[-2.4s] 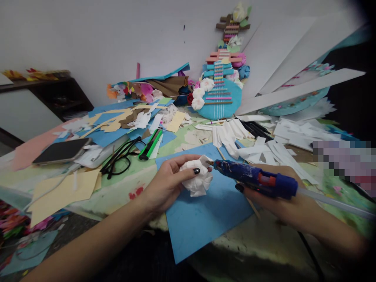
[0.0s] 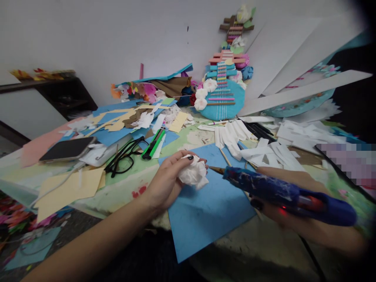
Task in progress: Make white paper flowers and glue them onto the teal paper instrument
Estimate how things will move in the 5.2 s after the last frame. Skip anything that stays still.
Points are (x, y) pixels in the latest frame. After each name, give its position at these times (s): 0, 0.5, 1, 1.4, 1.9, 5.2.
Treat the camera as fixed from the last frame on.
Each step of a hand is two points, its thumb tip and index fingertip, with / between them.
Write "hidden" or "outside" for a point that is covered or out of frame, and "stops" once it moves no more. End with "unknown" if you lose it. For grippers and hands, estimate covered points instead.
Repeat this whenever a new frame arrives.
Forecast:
white paper flower: (193, 172) (197, 169) (201, 170) (201, 171) (201, 170) (196, 168)
blue hot glue gun: (282, 194) (255, 190) (260, 181) (262, 178) (266, 176) (271, 214)
left hand: (195, 158)/(198, 155) (196, 159)/(198, 153) (200, 167)/(205, 157) (201, 170)/(202, 159) (201, 169)/(202, 159) (194, 160)/(200, 154)
right hand: (256, 200)/(270, 209) (244, 196)/(251, 197) (245, 188)/(250, 191) (247, 185)/(241, 179) (248, 182)/(249, 184) (258, 212)/(249, 197)

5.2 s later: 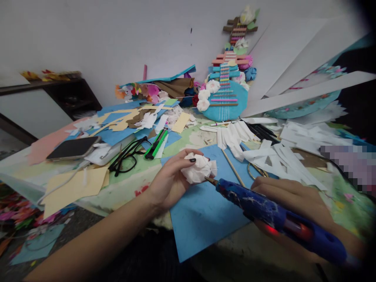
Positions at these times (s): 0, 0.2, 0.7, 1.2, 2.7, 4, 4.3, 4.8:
white paper flower: (199, 168) (199, 169) (209, 177) (224, 191) (206, 177) (212, 181) stops
blue hot glue gun: (273, 216) (274, 212) (287, 195) (266, 197) (273, 187) (266, 185) stops
left hand: (197, 161)/(202, 154) (199, 162)/(203, 155) (212, 171)/(207, 163) (228, 187)/(225, 171) (211, 169)/(214, 159) (220, 183)/(220, 164) stops
right hand: (260, 213)/(252, 198) (258, 213)/(252, 196) (246, 187)/(261, 184) (250, 189)/(249, 184) (254, 192)/(264, 196) (248, 189)/(263, 196) stops

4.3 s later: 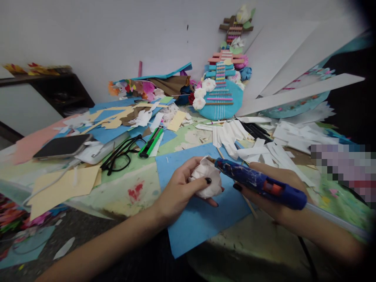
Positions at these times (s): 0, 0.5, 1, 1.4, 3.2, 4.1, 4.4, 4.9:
white paper flower: (206, 179) (206, 179) (207, 180) (205, 177) (217, 193) (207, 188) (209, 189) (209, 191)
left hand: (213, 181)/(214, 165) (213, 180)/(213, 165) (214, 182)/(215, 166) (211, 177)/(211, 162) (232, 223)/(229, 175) (219, 208)/(213, 163) (209, 180)/(218, 168) (213, 182)/(219, 174)
right hand: (241, 186)/(252, 191) (242, 186)/(253, 191) (241, 188)/(254, 194) (243, 190)/(250, 191) outside (222, 175)/(216, 174) (225, 177)/(218, 177) (227, 185)/(215, 187)

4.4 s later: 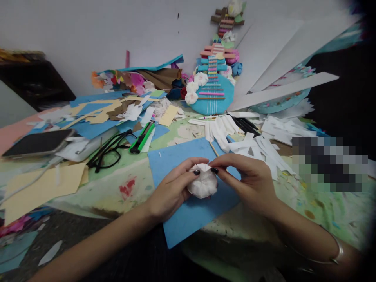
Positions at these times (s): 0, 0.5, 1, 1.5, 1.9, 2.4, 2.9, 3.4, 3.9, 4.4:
left hand: (203, 172)/(210, 161) (206, 173)/(212, 166) (206, 176)/(211, 168) (213, 201)/(210, 161) (214, 195)/(207, 159) (216, 199)/(210, 159) (213, 203)/(215, 169) (212, 197)/(210, 164) (217, 197)/(208, 160) (219, 202)/(212, 156)
right hand: (217, 168)/(211, 168) (219, 176)/(208, 178) (229, 167)/(217, 164) (220, 170)/(210, 163) (210, 183)/(205, 159) (217, 174)/(208, 161) (225, 171)/(219, 179) (302, 132)/(326, 134) (285, 132)/(257, 153) (219, 186)/(204, 154)

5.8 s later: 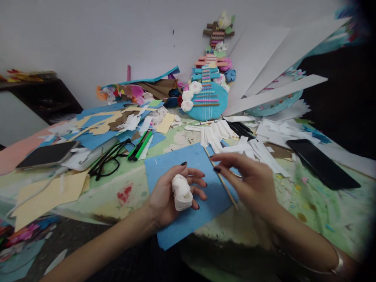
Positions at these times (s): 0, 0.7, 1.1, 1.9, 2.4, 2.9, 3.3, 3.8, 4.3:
white paper flower: (182, 192) (179, 186) (161, 175) (165, 176) (165, 181) (167, 182) (170, 184) (172, 186) (173, 182)
thin wooden stick: (220, 177) (209, 173) (212, 167) (210, 172) (212, 172) (212, 175) (215, 175) (216, 175) (218, 173)
left hand: (188, 164)/(203, 174) (181, 165)/(195, 167) (162, 158)/(169, 154) (174, 175)/(176, 155) (186, 204)/(178, 157) (188, 199)/(185, 168) (190, 204)/(191, 172) (188, 215)/(188, 167) (185, 205)/(183, 166)
right hand: (220, 166)/(215, 158) (216, 175)/(218, 181) (229, 170)/(223, 167) (221, 174)/(216, 176) (218, 176)/(214, 176) (218, 179)/(214, 180) (222, 175)/(216, 178) (220, 178)/(215, 180) (222, 176)/(217, 178)

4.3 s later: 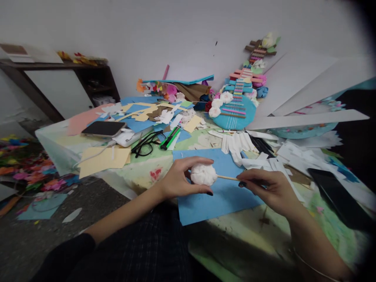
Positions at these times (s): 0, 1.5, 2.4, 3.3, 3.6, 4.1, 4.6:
white paper flower: (203, 175) (199, 161) (191, 157) (190, 158) (191, 159) (195, 164) (194, 166)
thin wooden stick: (236, 179) (240, 168) (215, 181) (219, 179) (219, 181) stops
left hand: (212, 195)/(214, 164) (206, 175)/(205, 149) (202, 167)/(192, 145) (198, 162)/(192, 149) (202, 165)/(193, 150) (198, 174)/(209, 150) (201, 175)/(210, 159)
right hand: (243, 182)/(237, 182) (253, 176)/(249, 173) (233, 194)/(224, 189) (235, 191)/(224, 186) (233, 190)/(223, 185) (234, 191)/(222, 186) (237, 187)/(227, 184)

